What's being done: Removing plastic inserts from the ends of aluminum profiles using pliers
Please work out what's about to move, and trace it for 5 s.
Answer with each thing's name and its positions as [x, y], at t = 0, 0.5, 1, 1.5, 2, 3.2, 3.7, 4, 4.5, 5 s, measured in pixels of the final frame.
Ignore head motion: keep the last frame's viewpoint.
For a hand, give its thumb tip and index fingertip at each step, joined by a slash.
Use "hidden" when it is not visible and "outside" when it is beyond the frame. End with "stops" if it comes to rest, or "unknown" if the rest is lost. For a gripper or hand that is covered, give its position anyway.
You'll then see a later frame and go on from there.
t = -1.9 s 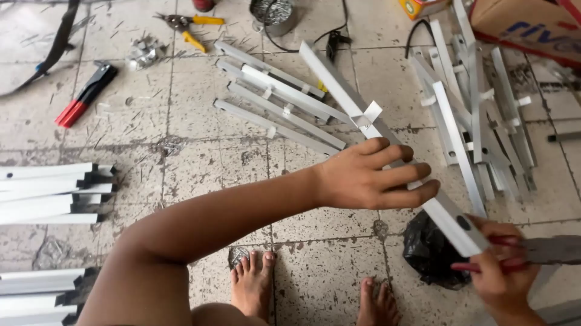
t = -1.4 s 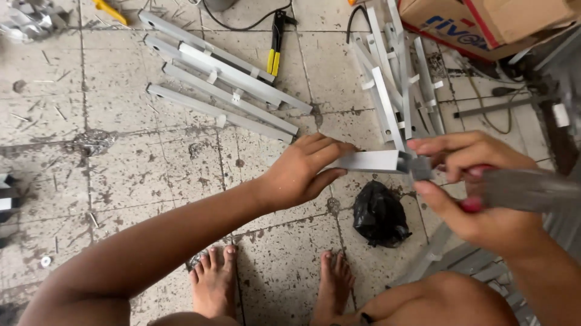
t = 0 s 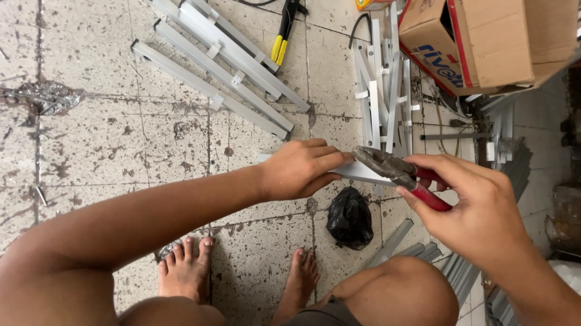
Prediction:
red-handled pliers: [399, 174] [453, 171] [507, 212] [394, 186] [399, 183] [344, 227] [348, 222] [337, 209] [332, 201] [374, 199]
aluminum profile with bracket: [345, 168] [314, 159] [320, 170] [313, 171] [316, 172] [140, 140] [134, 143] [135, 142] [198, 153] [276, 185]
black plastic bag: [350, 218] [350, 218] [350, 218] [350, 218] [350, 218] [350, 218] [350, 218] [342, 200] [329, 199] [306, 262]
black plastic end cap: [394, 166] [392, 160] [394, 181] [376, 179] hidden hidden hidden hidden hidden hidden
left hand: [340, 177]/[351, 157] [379, 173]/[366, 168] [380, 191]/[372, 188] [374, 196]/[370, 192] [371, 200]/[375, 190] [134, 137]/[89, 154] [208, 153]/[211, 139] [225, 158]/[223, 143] [266, 164]/[266, 151] [338, 189]/[333, 170]
right hand: [407, 198]/[410, 159] [415, 215]/[428, 164] [480, 213]/[481, 201] [394, 211]/[387, 204] [412, 210]/[406, 180] [348, 238]/[351, 226] [351, 231]/[354, 223] [336, 217]/[338, 212] [320, 211]/[323, 198] [362, 193]/[359, 190]

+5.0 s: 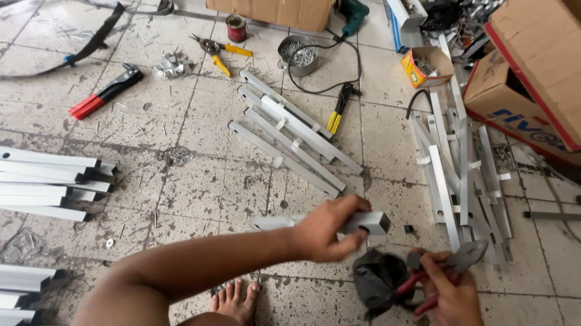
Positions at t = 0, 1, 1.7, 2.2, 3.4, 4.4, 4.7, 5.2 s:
red-handled pliers: [445, 272] [395, 211] [412, 221] [423, 218] [429, 231] [397, 209] [391, 199] [388, 222]
aluminum profile with bracket: [318, 223] [334, 209] [351, 207] [353, 207] [343, 217] [343, 191] [349, 200] [349, 210]
black plastic end cap: [414, 261] [371, 210] [374, 203] [373, 202] [377, 212] [367, 185] [372, 190] [380, 200]
left hand: [366, 231]/[367, 218] [350, 226]/[353, 212] [376, 228]/[368, 217] [375, 228]/[371, 214] [365, 237]/[363, 233] [361, 198]/[359, 206] [371, 207]/[381, 206] [370, 213]/[375, 213]
right hand: [429, 262]/[426, 259] [377, 217]/[364, 196] [377, 225]/[383, 208] [375, 223]/[385, 218] [374, 237]/[393, 230] [401, 211]/[377, 177] [424, 220]/[406, 175] [420, 232]/[413, 201]

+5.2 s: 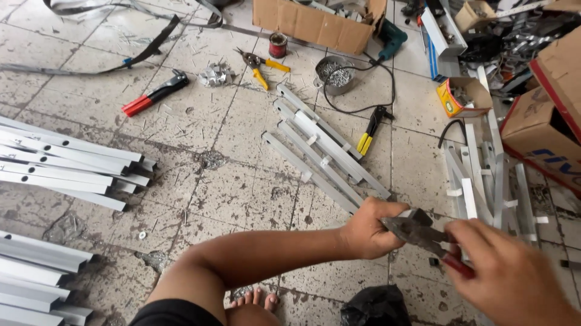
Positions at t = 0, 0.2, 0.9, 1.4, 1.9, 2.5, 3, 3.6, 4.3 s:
red-handled pliers: [427, 241] [525, 245] [449, 231] [427, 235] [467, 233] [488, 324] outside outside [408, 306]
aluminum profile with bracket: [386, 225] [394, 222] [393, 226] [395, 229] [369, 193] [321, 172] [316, 161] stops
aluminum profile with bracket: [469, 201] [469, 201] [469, 201] [469, 201] [469, 201] [469, 201] [469, 201] [517, 226] outside
black plastic bag: [375, 307] [375, 307] [375, 307] [375, 307] [375, 307] [375, 307] [419, 312] [418, 316] [428, 296]
black plastic end cap: [420, 218] [426, 223] [426, 230] [401, 205] [381, 185] [386, 208] [375, 209] [363, 209] hidden
left hand: [411, 228]/[416, 229] [418, 232]/[412, 237] [429, 249]/[429, 239] [420, 244]/[426, 238] [395, 203]/[390, 200] [373, 200]/[374, 189] [386, 216]/[403, 208] [488, 224]/[476, 223] [450, 208]/[442, 201]
right hand: [461, 255]/[456, 223] [480, 254]/[489, 243] [481, 255]/[477, 232] [462, 252]/[457, 233] [468, 243]/[474, 219] outside outside outside [409, 317]/[404, 288]

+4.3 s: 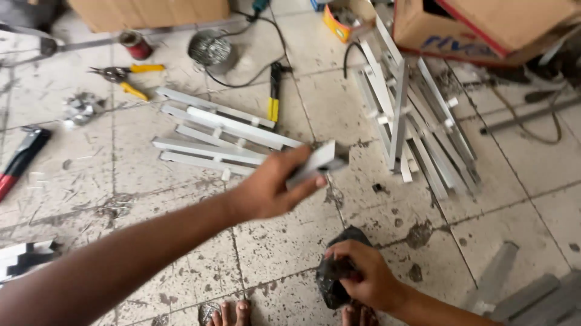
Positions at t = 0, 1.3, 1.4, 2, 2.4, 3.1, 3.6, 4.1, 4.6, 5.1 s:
red-handled pliers: [340, 269] [424, 174] [396, 203] [342, 231] [348, 224] [360, 214] [363, 226] [433, 198] [335, 309] [334, 322]
aluminum profile with bracket: hidden hidden hidden hidden outside [239, 307] [242, 286] [238, 212] [198, 222] [212, 216]
black plastic bag: [343, 264] [324, 283] [324, 283] [324, 283] [324, 283] [324, 283] [324, 283] [324, 283] [351, 273] [358, 268]
black plastic end cap: hidden [342, 188] [329, 202] [320, 213] [330, 218] [343, 225] [311, 191] [289, 166] [119, 218] [139, 213]
left hand: [325, 175]/[319, 168] [315, 231]/[317, 203] [318, 230]/[319, 212] [319, 236]/[319, 233] [323, 240]/[322, 231] [342, 234]/[335, 239] [346, 233]/[346, 232] [302, 201]/[297, 202] [188, 213]/[179, 232] [271, 232]/[271, 208]
right hand: [346, 277]/[330, 256] [345, 216]/[364, 191] [334, 227]/[352, 206] [361, 244]/[322, 211] [349, 243]/[331, 212] [389, 225]/[383, 211] [387, 220]/[384, 217] [414, 207]/[410, 199] [355, 303]/[348, 295] [345, 320]/[344, 306]

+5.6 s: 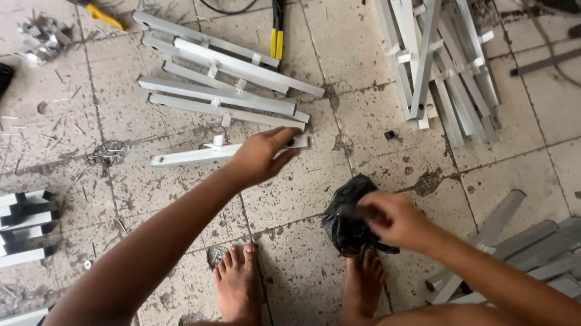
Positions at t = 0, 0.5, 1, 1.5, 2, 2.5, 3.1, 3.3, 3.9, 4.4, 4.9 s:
red-handled pliers: [365, 214] [537, 178] [472, 206] [423, 199] [425, 202] [469, 164] [341, 246] [358, 234] [344, 217] [405, 207] [475, 152]
aluminum profile with bracket: [229, 151] [335, 189] [308, 198] [292, 210] [287, 215] [343, 150] [232, 113] stops
aluminum profile with bracket: [425, 56] [425, 56] [425, 56] [425, 56] [425, 56] [425, 56] [425, 56] [450, 59] [406, 15] [288, 201] [262, 237]
black plastic bag: [354, 217] [346, 231] [346, 231] [346, 231] [346, 231] [346, 231] [366, 209] [377, 207] [379, 196] [364, 224] [364, 224]
black plastic end cap: hidden [396, 169] [395, 172] [387, 200] [380, 207] [384, 137] hidden hidden hidden hidden hidden
left hand: [296, 151]/[299, 134] [377, 190]/[386, 166] [376, 195]/[382, 177] [367, 215]/[374, 200] [360, 223]/[364, 208] [348, 160]/[343, 151] [354, 112]/[388, 97] [402, 126]/[441, 114] [338, 78]/[328, 64] [329, 178]/[327, 161] [368, 208]/[362, 189]
right hand: [371, 223]/[363, 207] [409, 188]/[450, 183] [393, 199]/[424, 197] [450, 213]/[456, 198] [462, 209]/[467, 189] [457, 173]/[465, 160] [356, 243]/[357, 236] [368, 236]/[373, 227] [362, 214]/[360, 212] [408, 219]/[402, 208] [386, 203]/[413, 185]

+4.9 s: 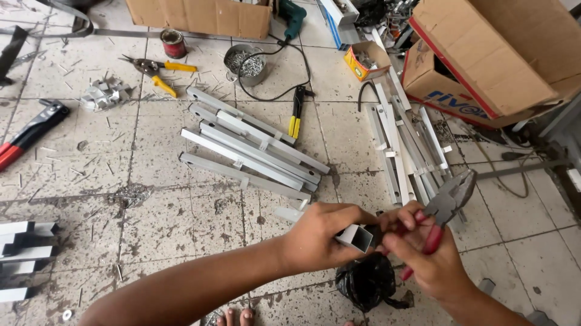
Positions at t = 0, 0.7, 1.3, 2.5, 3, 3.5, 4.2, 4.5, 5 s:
red-handled pliers: [443, 210] [419, 244] [453, 216] [438, 226] [402, 242] [416, 248] [349, 289] [329, 287] [379, 284]
aluminum profile with bracket: [331, 230] hidden [220, 288] [299, 229] [285, 228] [299, 232] [213, 200] [188, 230] [226, 218]
black plastic bag: [366, 283] [366, 283] [366, 283] [366, 283] [366, 283] [366, 283] [366, 283] [361, 262] [359, 266]
black plastic end cap: hidden [381, 228] [382, 227] [389, 238] [373, 232] [376, 239] [151, 230] [100, 227] [126, 226]
left hand: [379, 242]/[375, 228] [369, 234]/[363, 228] [371, 230]/[365, 224] [378, 246]/[368, 243] [366, 249]/[363, 243] [372, 263]/[364, 250] [166, 169]/[162, 170] [143, 220]/[122, 227] [250, 240]/[250, 214]
right hand: [387, 248]/[406, 233] [388, 245]/[393, 231] [396, 238]/[405, 233] [398, 270]/[425, 244] [430, 258]/[428, 250] [431, 259]/[430, 235] [367, 296]/[355, 281] [348, 283]/[347, 281] [381, 294]/[378, 279]

